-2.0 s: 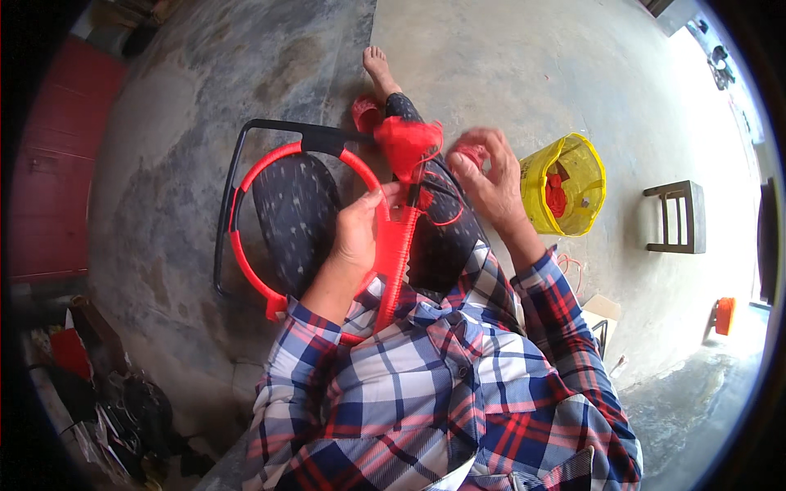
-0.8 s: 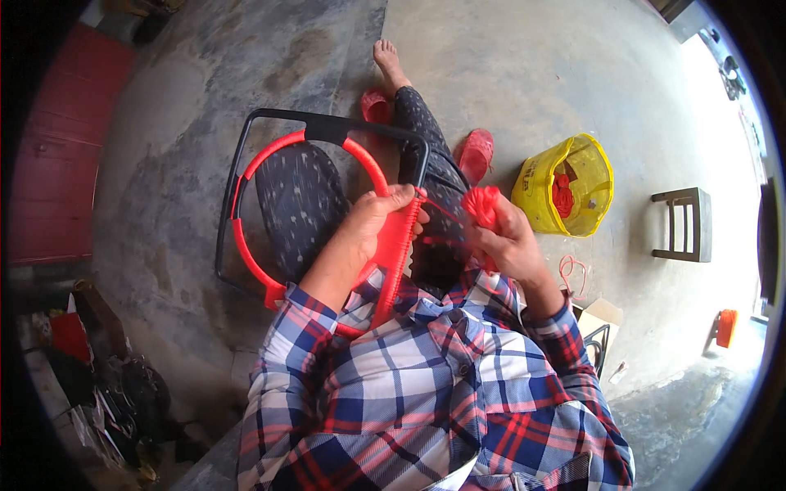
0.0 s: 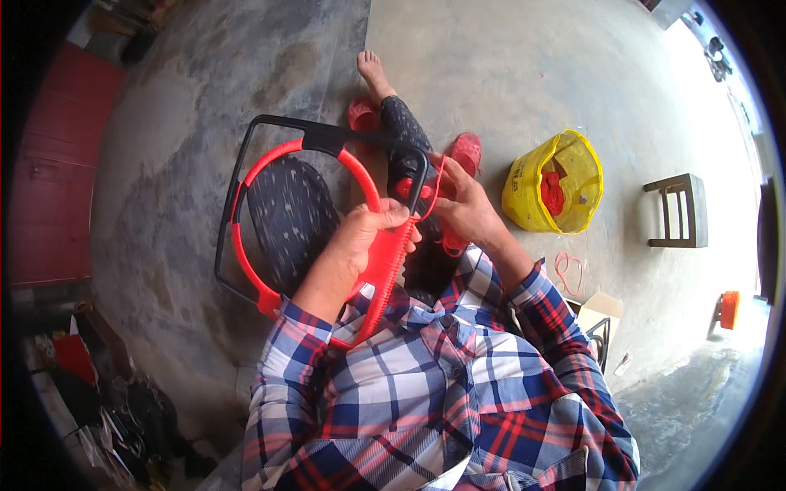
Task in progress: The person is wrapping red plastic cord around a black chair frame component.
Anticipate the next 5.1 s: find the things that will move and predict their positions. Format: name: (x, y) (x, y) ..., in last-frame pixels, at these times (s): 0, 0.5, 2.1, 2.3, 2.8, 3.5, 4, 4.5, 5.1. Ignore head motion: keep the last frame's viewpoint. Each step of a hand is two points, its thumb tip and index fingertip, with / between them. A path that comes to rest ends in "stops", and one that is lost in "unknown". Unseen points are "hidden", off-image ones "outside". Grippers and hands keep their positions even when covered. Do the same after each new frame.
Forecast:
black chair frame with red-wrapped ring: (382, 259) (384, 261) (382, 251) (383, 253) (380, 257) (378, 256) (374, 264) (386, 263) (362, 252)
bundle of red plastic cord: (436, 215) (417, 185) (409, 151) (395, 158) (591, 237) (535, 212) (447, 249) (429, 166) (542, 291)
left hand: (404, 209)/(410, 215) (408, 209)/(414, 213) (378, 190)/(383, 167) (385, 192)/(397, 179) (402, 205)/(410, 210) (397, 201)/(405, 207) (396, 211)/(404, 217) (413, 213)/(419, 218) (378, 195)/(388, 201)
right hand: (430, 208)/(424, 158) (460, 185)/(459, 162) (430, 168)/(443, 144) (429, 207)/(436, 199) (597, 207)/(588, 186) (537, 188)/(532, 188) (435, 250)/(414, 222) (436, 164)/(437, 151) (549, 254)/(538, 254)

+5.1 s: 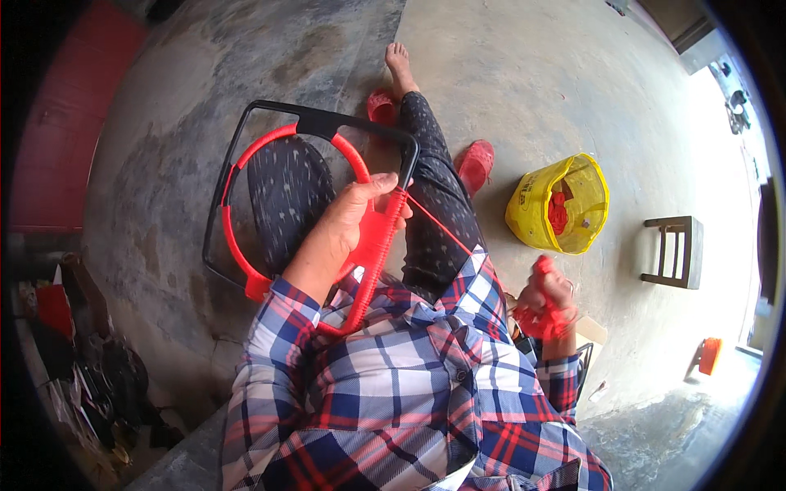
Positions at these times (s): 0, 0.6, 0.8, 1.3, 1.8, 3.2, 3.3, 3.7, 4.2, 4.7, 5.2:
black chair frame with red-wrapped ring: (371, 238) (386, 243) (389, 245) (389, 246) (383, 249) (385, 250) (386, 251) (371, 238) (375, 250) (388, 254) (387, 253)
bundle of red plastic cord: (542, 306) (464, 202) (433, 205) (407, 158) (539, 312) (463, 224) (486, 241) (518, 301) (564, 244) (432, 200) (415, 178)
left hand: (397, 184)/(405, 191) (387, 184)/(377, 155) (391, 186)/(386, 156) (377, 164)/(408, 166) (417, 198)/(423, 207) (417, 199)/(419, 206) (414, 195)/(417, 203) (395, 179)/(401, 188) (400, 195)/(405, 202) (393, 189)/(396, 169) (388, 189)/(408, 187)
right hand: (554, 271)/(543, 269) (455, 168)/(450, 160) (419, 165)/(425, 166) (443, 203)/(451, 191) (552, 283)/(528, 268) (480, 226)/(482, 209) (497, 242)/(490, 222) (541, 262)/(530, 269) (585, 230)/(576, 216) (420, 189)/(415, 175) (457, 210)/(459, 202)

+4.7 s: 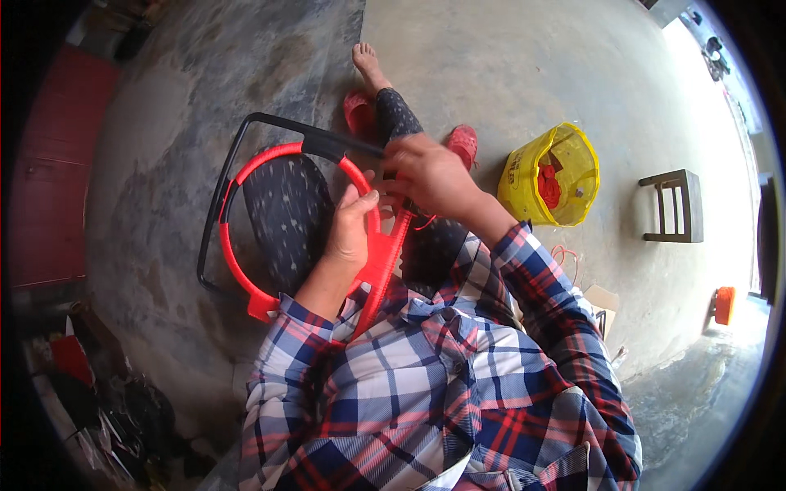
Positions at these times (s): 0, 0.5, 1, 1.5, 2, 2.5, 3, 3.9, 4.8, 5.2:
black chair frame with red-wrapped ring: (379, 257) (379, 255) (369, 255) (373, 254) (373, 258) (372, 254) (374, 259) (354, 250) (368, 249) (371, 250)
bundle of red plastic cord: (414, 196) (394, 178) (599, 228) (454, 249) (439, 262) (522, 215) (418, 210) (570, 274) (393, 167) (393, 143)
left hand: (373, 193)/(374, 172) (369, 194)/(389, 188) (392, 202)/(400, 207) (384, 192)/(392, 189) (379, 184)/(382, 197) (384, 187)/(396, 202) (400, 202)/(403, 210) (368, 187)/(379, 195) (351, 189)/(340, 167) (352, 181)/(384, 179)
right hand: (400, 188)/(393, 175) (440, 202)/(441, 194) (607, 196)/(601, 187) (441, 256)/(436, 246) (427, 275)/(420, 264) (525, 193)/(513, 184) (406, 201)/(409, 155) (591, 241)/(580, 244) (407, 173)/(404, 163) (419, 173)/(430, 135)

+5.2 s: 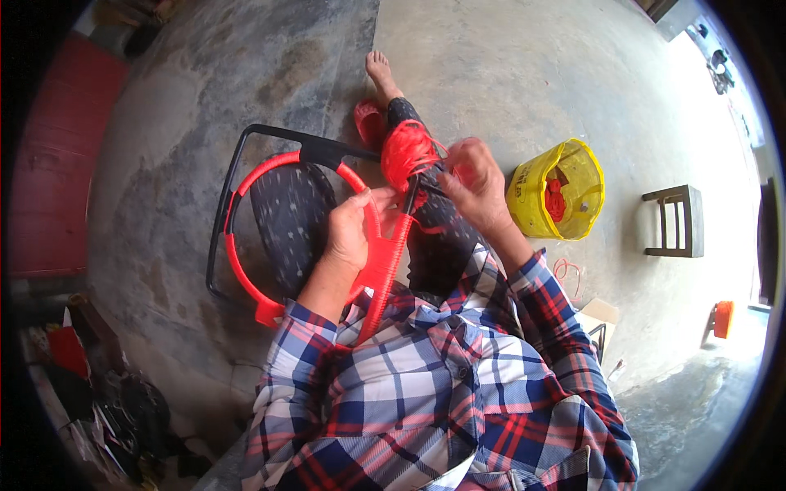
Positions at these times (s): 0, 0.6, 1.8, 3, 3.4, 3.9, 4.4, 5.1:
black chair frame with red-wrapped ring: (381, 258) (380, 262) (376, 263) (383, 264) (363, 255) (376, 261) stops
bundle of red plastic cord: (407, 153) (574, 259) (442, 266) (476, 245) (539, 281) (496, 208) (423, 161) (544, 259)
left hand: (366, 189)/(396, 189) (402, 207)/(407, 213) (400, 210)/(406, 215) (408, 210)/(409, 214) (375, 192)/(384, 198) (385, 203)/(392, 199) (384, 198)/(392, 180) (403, 209)/(410, 214)
right hand: (431, 183)/(443, 147) (608, 235)/(594, 206) (451, 259)/(427, 228) (481, 263)/(478, 245) (549, 254)/(543, 263) (504, 181)/(493, 173) (444, 171)/(456, 149) (565, 242)/(537, 227)

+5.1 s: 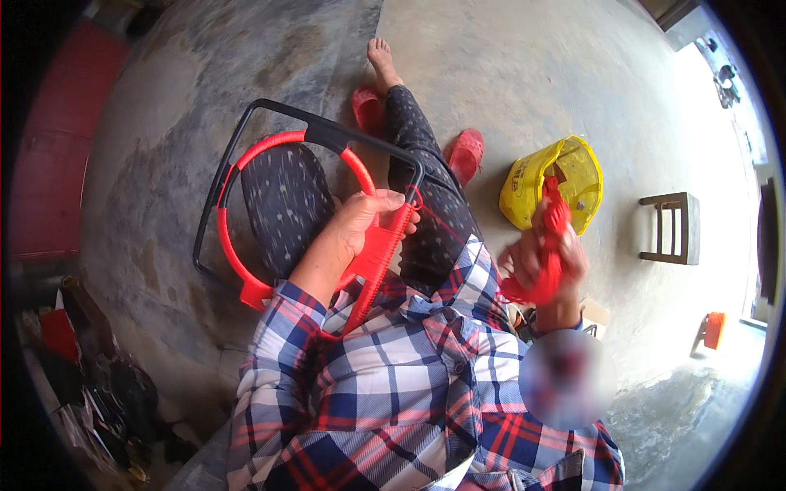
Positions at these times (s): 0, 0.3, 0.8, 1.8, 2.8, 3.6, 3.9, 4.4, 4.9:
bundle of red plastic cord: (544, 254) (593, 334) (434, 234) (486, 236) (522, 207) (380, 151) (525, 213) (450, 222) (522, 275)
left hand: (401, 195)/(408, 200) (401, 188)/(402, 194) (407, 196)/(407, 203) (409, 196)/(409, 201) (378, 183)/(386, 184) (372, 177)/(399, 176) (381, 187)/(395, 183) (400, 202)/(407, 188) (398, 200)/(401, 186)
right hand: (567, 238)/(539, 221) (625, 327)/(607, 310) (440, 248)/(426, 219) (485, 234)/(479, 230) (532, 189)/(523, 174) (425, 195)/(429, 184) (571, 203)/(558, 189) (452, 208)/(449, 189) (517, 258)/(518, 246)

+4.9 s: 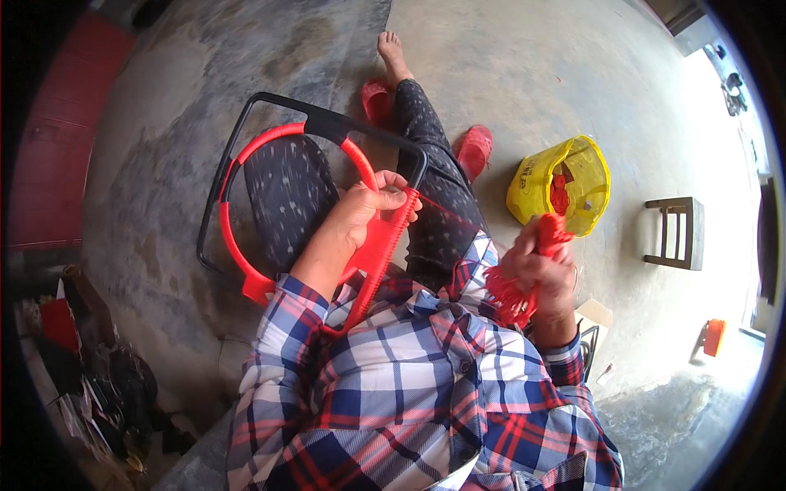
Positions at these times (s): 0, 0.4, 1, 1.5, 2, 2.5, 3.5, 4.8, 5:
black chair frame with red-wrapped ring: (377, 243) (374, 241) (382, 250) (362, 240) (365, 242) (374, 243) (372, 247) (382, 253) (387, 251)
bundle of red plastic cord: (528, 273) (464, 255) (431, 158) (567, 282) (547, 257) (394, 173) (609, 244) (427, 188) (435, 148)
left hand: (403, 194)/(406, 180) (387, 181)/(403, 191) (404, 192)/(418, 198) (366, 173)/(388, 171) (368, 172)/(386, 174) (361, 170)/(365, 151) (394, 187)/(410, 192) (392, 172)/(423, 196) (396, 169)/(425, 194)
right hand: (523, 255)/(524, 243) (475, 245)/(458, 216) (448, 161)/(454, 140) (586, 250)/(574, 252) (554, 229)/(548, 228) (415, 171)/(400, 158) (614, 213)/(609, 198) (427, 181)/(420, 141) (428, 160)/(426, 139)

